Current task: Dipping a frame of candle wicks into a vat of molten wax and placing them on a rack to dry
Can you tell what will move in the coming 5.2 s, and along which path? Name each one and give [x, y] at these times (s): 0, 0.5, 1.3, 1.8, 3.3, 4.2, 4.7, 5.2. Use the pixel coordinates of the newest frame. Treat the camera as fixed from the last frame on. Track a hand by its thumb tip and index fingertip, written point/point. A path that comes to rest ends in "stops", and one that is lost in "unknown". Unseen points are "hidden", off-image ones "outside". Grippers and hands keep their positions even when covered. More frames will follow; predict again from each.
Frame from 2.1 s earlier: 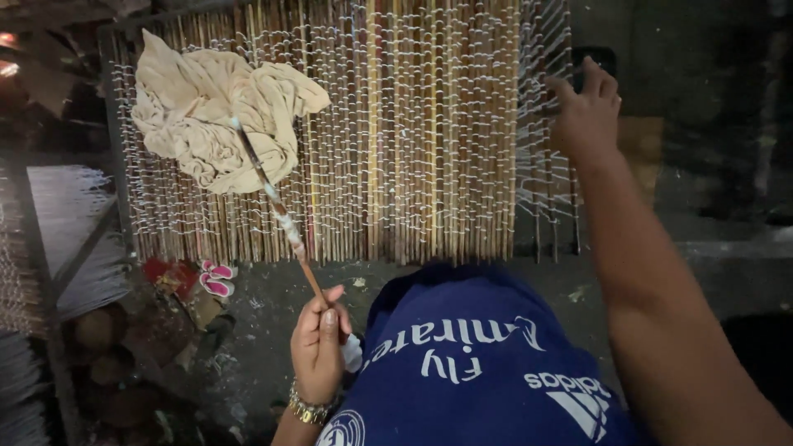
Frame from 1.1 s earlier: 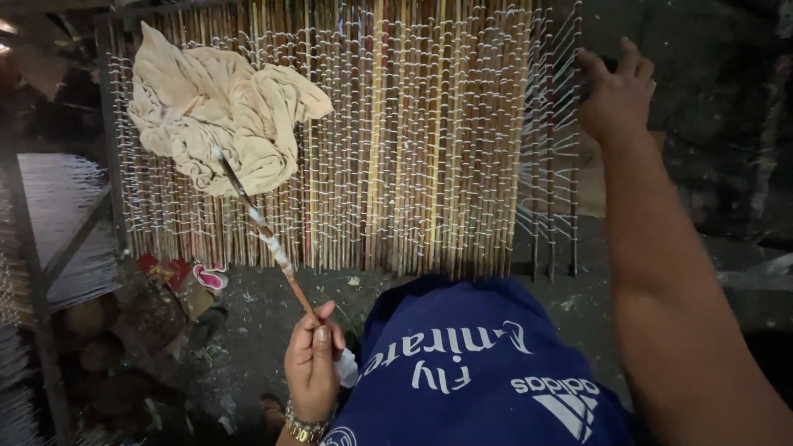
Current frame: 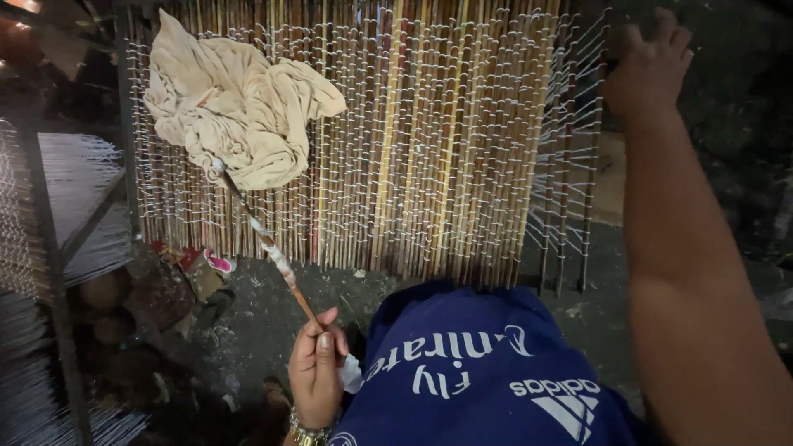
wax-coated wooden stick: [268, 245] [266, 245] [274, 239] [272, 249] [168, 149] [665, 357] outside outside
three wooden rods with hanging wicks: [571, 151] [571, 151] [571, 151] [571, 151] [585, 132] outside outside outside
left hand: [325, 335]/[335, 311] [327, 333]/[336, 308] [323, 330]/[333, 305] [322, 335]/[332, 309] [219, 263]/[238, 237] [450, 338]/[471, 336] outside outside
right hand: [604, 67]/[622, 35] [603, 71]/[610, 28] [566, 85]/[562, 45] [567, 84]/[565, 35] [558, 222]/[571, 220] outside outside outside

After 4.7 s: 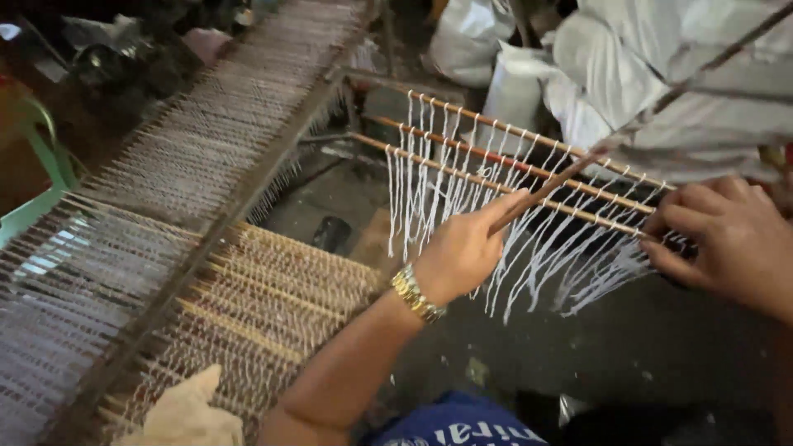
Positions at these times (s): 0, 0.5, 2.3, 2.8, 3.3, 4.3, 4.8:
wax-coated wooden stick: [632, 126] [759, 285] outside outside outside outside outside
three wooden rods with hanging wicks: [520, 165] [594, 316] hidden outside outside outside outside
left hand: [492, 234]/[523, 192] [580, 361]/[616, 329] outside outside outside outside outside
right hand: [642, 243]/[654, 235] outside/[751, 435] unknown

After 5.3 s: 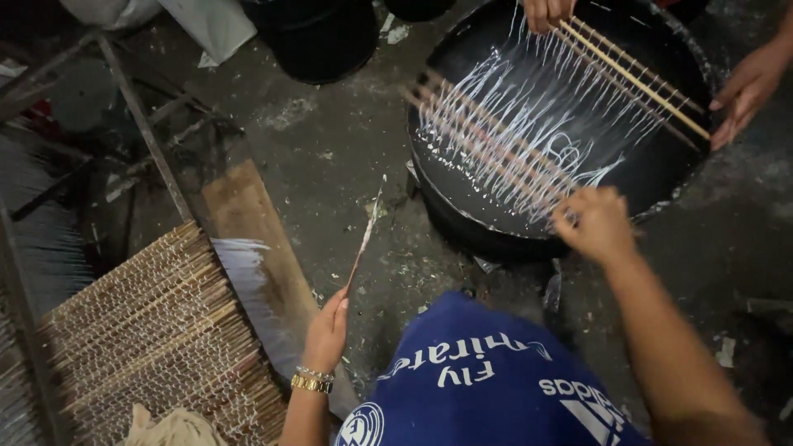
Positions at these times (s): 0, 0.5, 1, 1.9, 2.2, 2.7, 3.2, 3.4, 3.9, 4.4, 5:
wax-coated wooden stick: [364, 242] [398, 235] [424, 239] [429, 258] [429, 255] [430, 252] [436, 252] [438, 249] [422, 251] [471, 190] [593, 140]
three wooden rods with hanging wicks: [498, 146] [540, 72] [523, 88] [515, 103] [514, 105] [521, 111] [514, 112] [517, 112] [509, 112] [568, 33] outside
left hand: [344, 302]/[350, 287] [378, 296]/[380, 283] [400, 295]/[403, 281] [405, 313]/[410, 295] [406, 311]/[409, 295] [406, 310]/[410, 293] [411, 311]/[414, 296] [415, 307]/[416, 292] [395, 307]/[400, 293] [422, 231]/[435, 217] [515, 183]/[529, 162]
right hand: [559, 219]/[562, 212] [621, 148]/[630, 139] [604, 160]/[608, 152] [588, 176]/[589, 167] [584, 177]/[586, 171] [577, 176]/[581, 170] [573, 176]/[575, 170] [573, 175]/[577, 167] [565, 174]/[568, 166] [666, 110]/[673, 99] [749, 42]/[761, 45]

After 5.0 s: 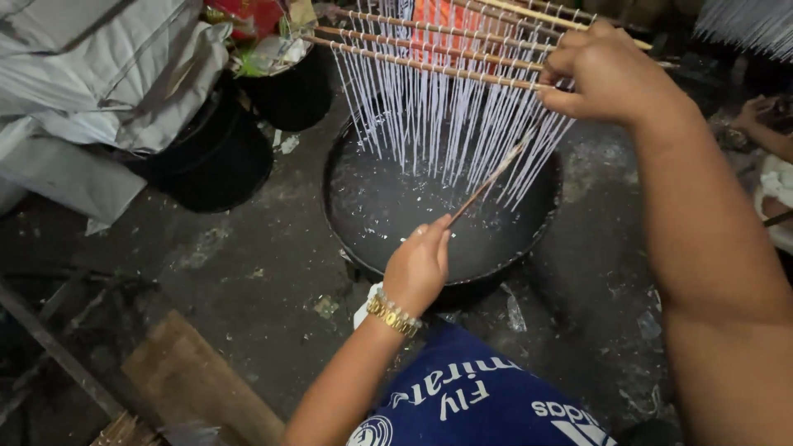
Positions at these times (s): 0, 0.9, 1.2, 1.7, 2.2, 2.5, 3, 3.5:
wax-coated wooden stick: [486, 185] [477, 230] [503, 181] [484, 212] [467, 250] [428, 223] [452, 169] [434, 225]
three wooden rods with hanging wicks: [440, 52] [459, 14] [455, 14] [459, 13] [461, 14] [479, 18] [472, 27] [483, 22]
left hand: [445, 236]/[448, 216] [435, 274]/[440, 261] [460, 233]/[461, 211] [452, 251]/[454, 242] [429, 285]/[434, 291] [396, 272]/[400, 256] [422, 223]/[423, 205] [410, 265]/[413, 266]
right hand: [548, 94]/[555, 93] [574, 62]/[576, 55] [566, 61]/[567, 55] [551, 59]/[559, 58] [567, 44]/[569, 30] [575, 53]/[578, 51] [564, 82]/[570, 70] [564, 65]/[571, 50]

